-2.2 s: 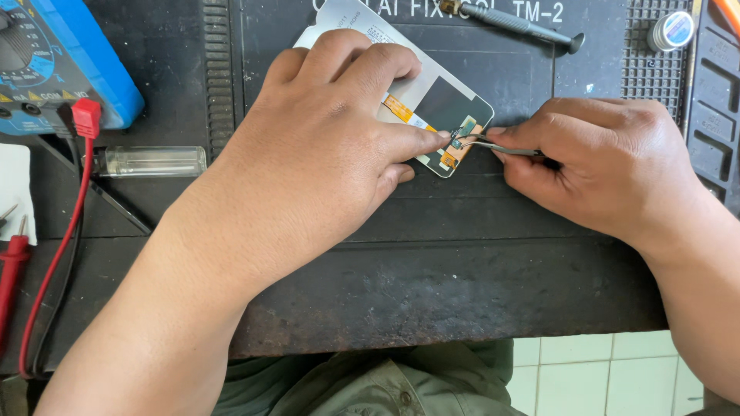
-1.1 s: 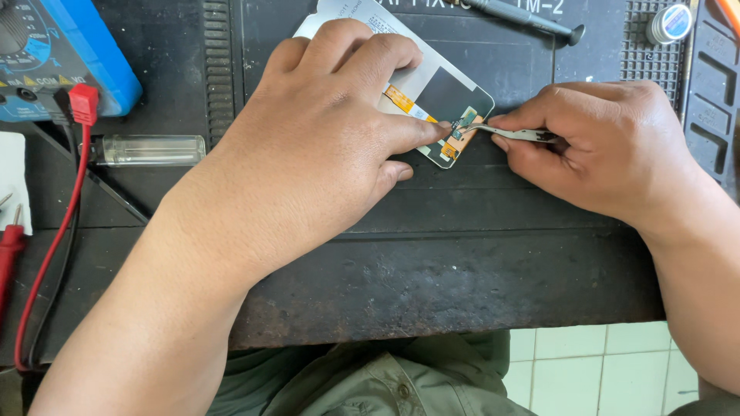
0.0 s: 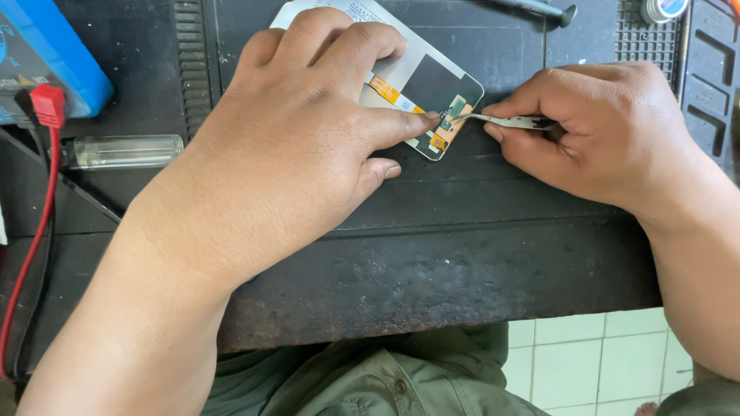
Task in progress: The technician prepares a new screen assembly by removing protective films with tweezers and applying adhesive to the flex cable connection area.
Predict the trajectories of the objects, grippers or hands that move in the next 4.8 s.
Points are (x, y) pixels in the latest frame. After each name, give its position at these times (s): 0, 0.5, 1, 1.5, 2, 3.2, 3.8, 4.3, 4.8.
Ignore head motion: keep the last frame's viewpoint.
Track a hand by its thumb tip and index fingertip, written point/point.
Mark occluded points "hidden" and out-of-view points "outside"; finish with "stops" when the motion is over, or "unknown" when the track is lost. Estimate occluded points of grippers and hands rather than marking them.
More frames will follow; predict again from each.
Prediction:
phone screen assembly with orange flex cable: (379, 62) (379, 62) (382, 61) (382, 60) (382, 60) (382, 61) (383, 62) (390, 65) (395, 66)
curved-tip metal tweezers: (526, 122) (528, 125) (528, 128) (528, 127) (529, 124) (529, 123) (529, 126) (547, 134) (537, 131)
right hand: (499, 130)/(499, 121) (498, 130)/(500, 125) (499, 132)/(497, 126) (495, 134)/(497, 124) (493, 133)/(497, 123) (492, 130)/(497, 121) (492, 133)/(500, 125) (518, 134)/(516, 125) (489, 149)/(518, 133)

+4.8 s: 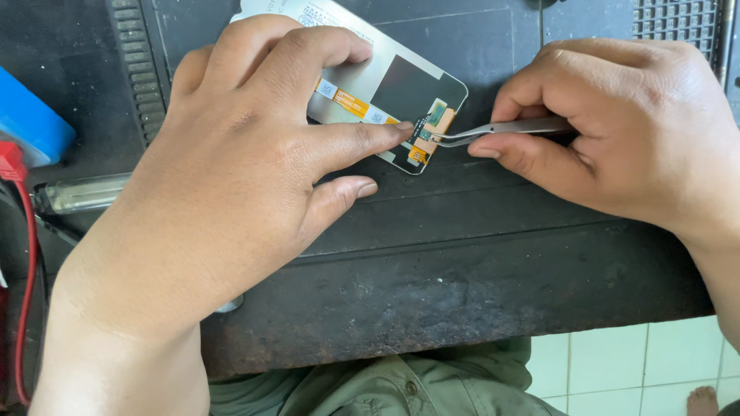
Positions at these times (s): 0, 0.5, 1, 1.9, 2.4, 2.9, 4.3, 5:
phone screen assembly with orange flex cable: (349, 72) (345, 66) (335, 69) stops
curved-tip metal tweezers: (530, 126) (524, 132) (526, 132) (533, 127) (529, 130) (532, 130) (528, 148) (533, 142)
right hand: (474, 151)/(509, 129) (468, 149)/(519, 136) (470, 145)/(520, 129) (475, 139)/(529, 125) (469, 147)/(524, 134) (471, 141)/(534, 129) (477, 145)/(532, 134) (482, 142)/(539, 136)

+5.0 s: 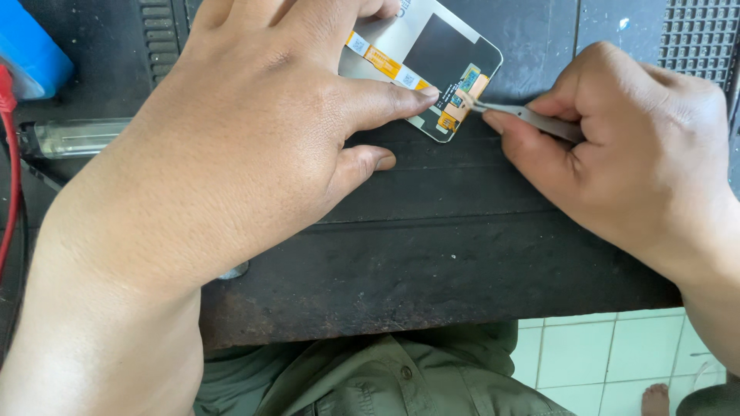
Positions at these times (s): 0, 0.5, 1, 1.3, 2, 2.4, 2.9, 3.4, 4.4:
phone screen assembly with orange flex cable: (377, 30) (378, 31) (379, 32) (380, 32) (384, 26) (385, 22) (398, 14) (381, 27) (365, 8)
curved-tip metal tweezers: (555, 126) (553, 130) (555, 129) (568, 115) (511, 97) (503, 70) (542, 57) outside (677, 49)
left hand: (385, 169)/(416, 103) (384, 171)/(416, 106) (384, 175)/(416, 102) (386, 180)/(410, 110) (377, 151)/(405, 97) (361, 143)/(383, 85) (362, 143)/(390, 71) (394, 50)/outside unknown
right hand: (503, 124)/(562, 120) (501, 128)/(557, 122) (502, 126)/(561, 120) (513, 117)/(567, 105) (473, 111)/(525, 122) (473, 99)/(494, 87) (524, 82)/(521, 70) (698, 66)/(680, 42) (701, 257)/(650, 251)

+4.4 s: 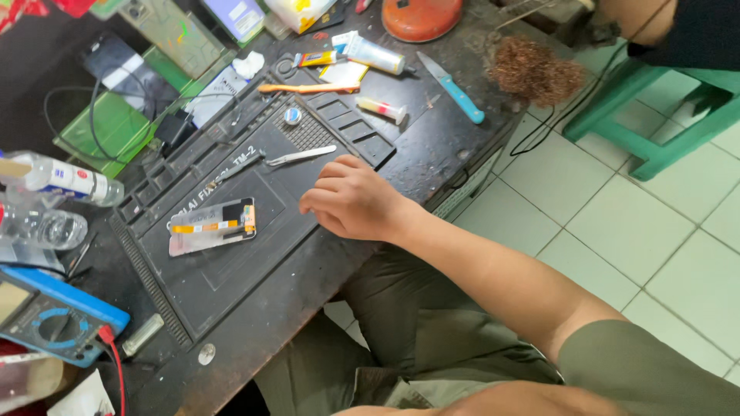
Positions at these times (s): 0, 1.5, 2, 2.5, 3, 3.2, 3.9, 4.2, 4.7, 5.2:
long straight metal tweezers: hidden hidden hidden hidden (494, 6) (273, 117) (218, 156) (224, 132) (232, 179) (233, 172)
right hand: (311, 207)/(311, 217) outside outside unknown

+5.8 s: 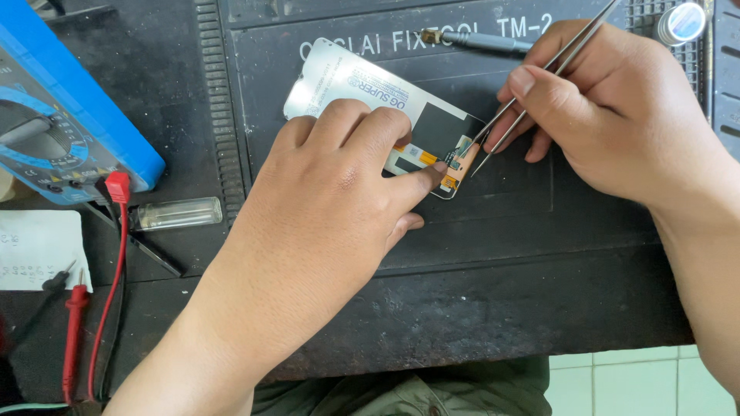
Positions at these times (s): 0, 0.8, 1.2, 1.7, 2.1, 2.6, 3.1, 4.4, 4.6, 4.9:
phone screen assembly with orange flex cable: (385, 118) (388, 119) (365, 146) (370, 159) (377, 156) stops
long straight metal tweezers: (543, 79) (574, 85) (684, 85) (567, 208) (527, 233) (510, 230) (495, 228) (520, 222) (511, 223) (506, 227)
left hand: (409, 227)/(419, 186) (402, 181)/(426, 171) (407, 198)/(383, 105) (417, 225)/(419, 160) (412, 209)/(420, 160) (410, 210)/(399, 188) (407, 212)/(406, 183) (407, 215)/(398, 189) (407, 214)/(404, 181) (409, 215)/(402, 184)
right hand: (524, 75)/(516, 103) (570, 70)/(537, 91) (674, 77)/(594, 65) (534, 194)/(499, 181) (510, 224)/(498, 215) (496, 218)/(492, 217) (485, 223)/(477, 218) (491, 196)/(503, 192) (483, 191)/(506, 207) (491, 193)/(501, 210)

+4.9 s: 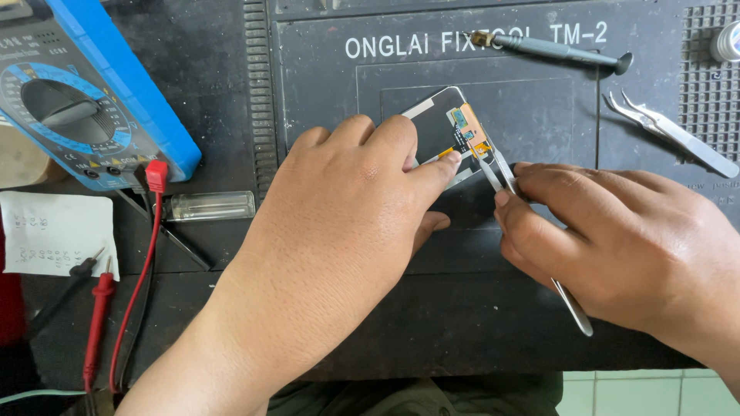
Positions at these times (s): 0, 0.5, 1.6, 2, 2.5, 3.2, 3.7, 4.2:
long straight metal tweezers: (535, 239) (518, 239) (546, 225) (565, 201) (555, 247) stops
left hand: (436, 222)/(432, 190) (437, 225)/(426, 198) (429, 222)/(423, 193) (429, 222)/(420, 195) (423, 199)/(421, 184) (426, 204)/(412, 189) (419, 198)/(407, 200) (414, 186)/(409, 201)
right hand: (520, 204)/(530, 222) (512, 207)/(513, 222) (521, 213)/(528, 200) (532, 192)/(548, 168) (635, 141)/(565, 122) (478, 123)/(485, 136) (471, 122)/(485, 125) (481, 140)/(482, 125)

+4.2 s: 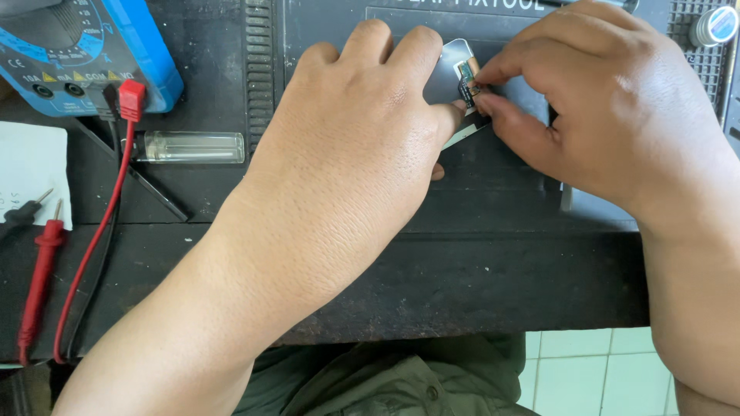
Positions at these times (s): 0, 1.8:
left hand: (426, 136)/(419, 152) (431, 117)/(445, 105)

